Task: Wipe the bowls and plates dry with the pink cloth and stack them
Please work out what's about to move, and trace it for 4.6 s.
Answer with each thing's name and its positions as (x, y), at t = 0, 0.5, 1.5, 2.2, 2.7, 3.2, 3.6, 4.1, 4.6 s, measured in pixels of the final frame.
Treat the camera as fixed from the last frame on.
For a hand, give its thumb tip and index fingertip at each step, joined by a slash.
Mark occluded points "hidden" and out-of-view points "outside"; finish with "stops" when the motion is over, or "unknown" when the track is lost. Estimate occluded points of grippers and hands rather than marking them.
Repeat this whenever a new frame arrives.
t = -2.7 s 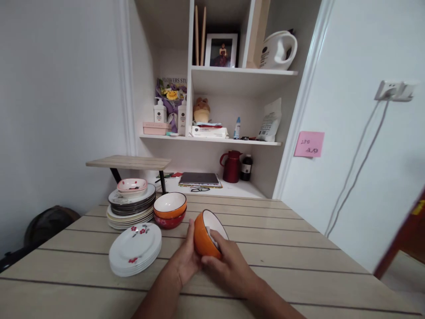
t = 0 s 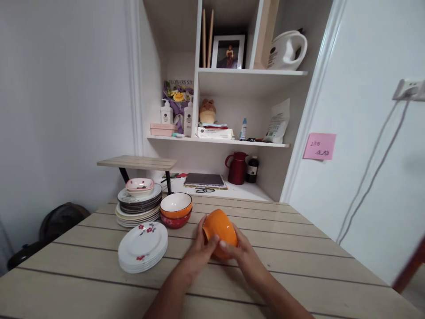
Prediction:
orange bowl with white inside: (220, 234) (226, 237) (223, 231) (216, 237) (219, 234) (216, 235) (217, 239) (226, 250) (233, 259)
pale pink cloth: hidden hidden hidden (210, 234) (211, 240) (212, 247) (213, 253) (225, 258) (233, 268)
left hand: (214, 231)/(209, 216) (237, 268)/(215, 214) (230, 249)/(208, 211) (198, 219)/(212, 230) (219, 235)/(204, 210) (211, 229)/(209, 212) (200, 222)/(219, 230) (206, 226)/(229, 237) (207, 227)/(238, 245)
right hand: (220, 242)/(215, 225) (232, 227)/(224, 221) (228, 230)/(221, 217) (208, 277)/(200, 236) (224, 237)/(219, 220) unknown

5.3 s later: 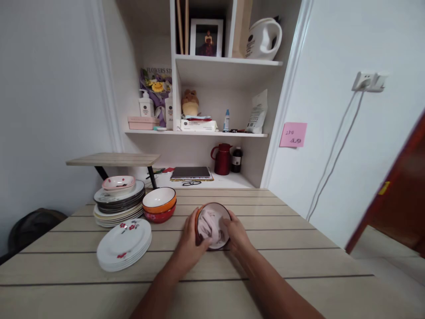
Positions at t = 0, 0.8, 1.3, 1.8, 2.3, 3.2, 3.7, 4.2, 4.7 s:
orange bowl with white inside: (212, 226) (200, 226) (209, 216) (199, 228) (194, 229) (206, 226) (200, 219) (214, 223) (200, 215)
pale pink cloth: (211, 227) (198, 228) (209, 216) (200, 228) (196, 225) (206, 236) (213, 239) (220, 242) (207, 229)
left hand: (206, 233)/(196, 209) (183, 219)/(180, 207) (204, 232)/(208, 214) (195, 228)/(200, 215) (196, 228)/(199, 219) (209, 244)/(220, 238) (209, 236)/(215, 229) (218, 243)/(226, 236) (202, 232)/(208, 222)
right hand: (220, 217)/(221, 211) (207, 224)/(204, 219) (217, 211)/(217, 207) (205, 222)/(204, 212) (205, 220)/(202, 213) (215, 216)/(209, 208) (210, 222)/(212, 204) (223, 218)/(216, 205) (210, 223)/(209, 203)

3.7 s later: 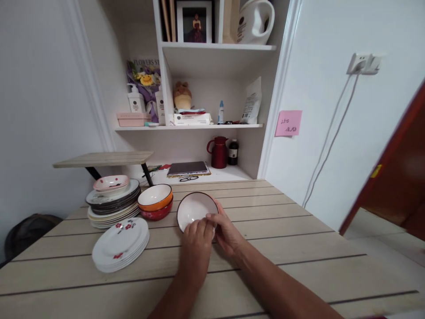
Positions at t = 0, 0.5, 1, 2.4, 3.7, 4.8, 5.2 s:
orange bowl with white inside: (198, 214) (212, 217) (197, 210) (187, 218) (196, 210) (205, 211) (197, 218)
pale pink cloth: (212, 233) (219, 235) (206, 223) (198, 220) (204, 216) (211, 220) (212, 222)
left hand: (208, 230)/(213, 223) (216, 237)/(225, 229) (200, 226)/(206, 216) (204, 228)/(205, 221) (201, 228)/(207, 216) (205, 228)/(210, 221) (210, 234)/(216, 222)
right hand: (208, 216)/(209, 198) (221, 212)/(214, 199) (207, 217)/(206, 198) (200, 225)/(202, 201) (206, 214)/(208, 194) (214, 214)/(218, 189) (205, 214)/(206, 197)

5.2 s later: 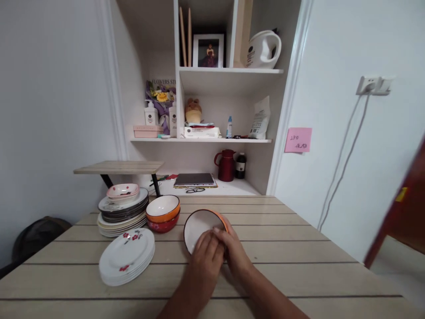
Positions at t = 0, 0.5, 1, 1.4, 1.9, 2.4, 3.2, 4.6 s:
orange bowl with white inside: (205, 233) (222, 236) (207, 223) (215, 226) (219, 234) (207, 227) (211, 224) (207, 223)
pale pink cloth: (220, 238) (221, 240) (209, 230) (221, 228) (213, 230) (210, 228) (212, 229) (207, 226)
left hand: (218, 252)/(225, 238) (217, 250)/(224, 245) (209, 246)/(217, 233) (221, 252)/(231, 239) (216, 248)/(221, 244) (214, 249)/(220, 233) (214, 247)/(220, 235) (211, 248)/(217, 233)
right hand: (214, 229)/(214, 211) (230, 223)/(223, 212) (215, 232)/(222, 205) (223, 223)/(221, 208) (229, 224)/(225, 207) (215, 230)/(219, 208) (224, 236)/(224, 203) (219, 235)/(222, 202)

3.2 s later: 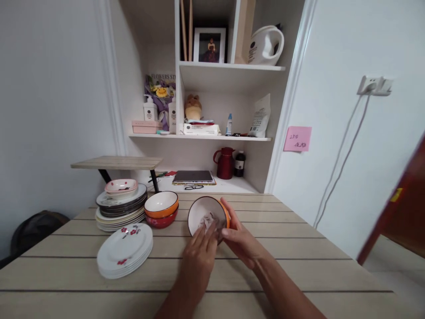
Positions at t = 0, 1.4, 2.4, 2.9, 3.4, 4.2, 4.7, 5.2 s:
orange bowl with white inside: (209, 220) (205, 219) (211, 222) (206, 225) (229, 242) (210, 231) (212, 234) (203, 242)
pale pink cloth: (210, 225) (204, 222) (212, 225) (209, 223) (221, 233) (212, 234) (211, 239) (210, 240)
left hand: (211, 242)/(217, 231) (208, 243)/(215, 229) (212, 243)/(219, 234) (215, 245)/(220, 232) (222, 254)/(226, 250) (211, 251)/(218, 242) (206, 247)/(209, 230) (202, 251)/(206, 241)
right hand: (221, 232)/(222, 200) (216, 231)/(220, 199) (232, 214)/(225, 198) (212, 226)/(219, 203) (234, 223)/(223, 208) (223, 229)/(219, 209) (219, 228)/(216, 212) (209, 225)/(209, 219)

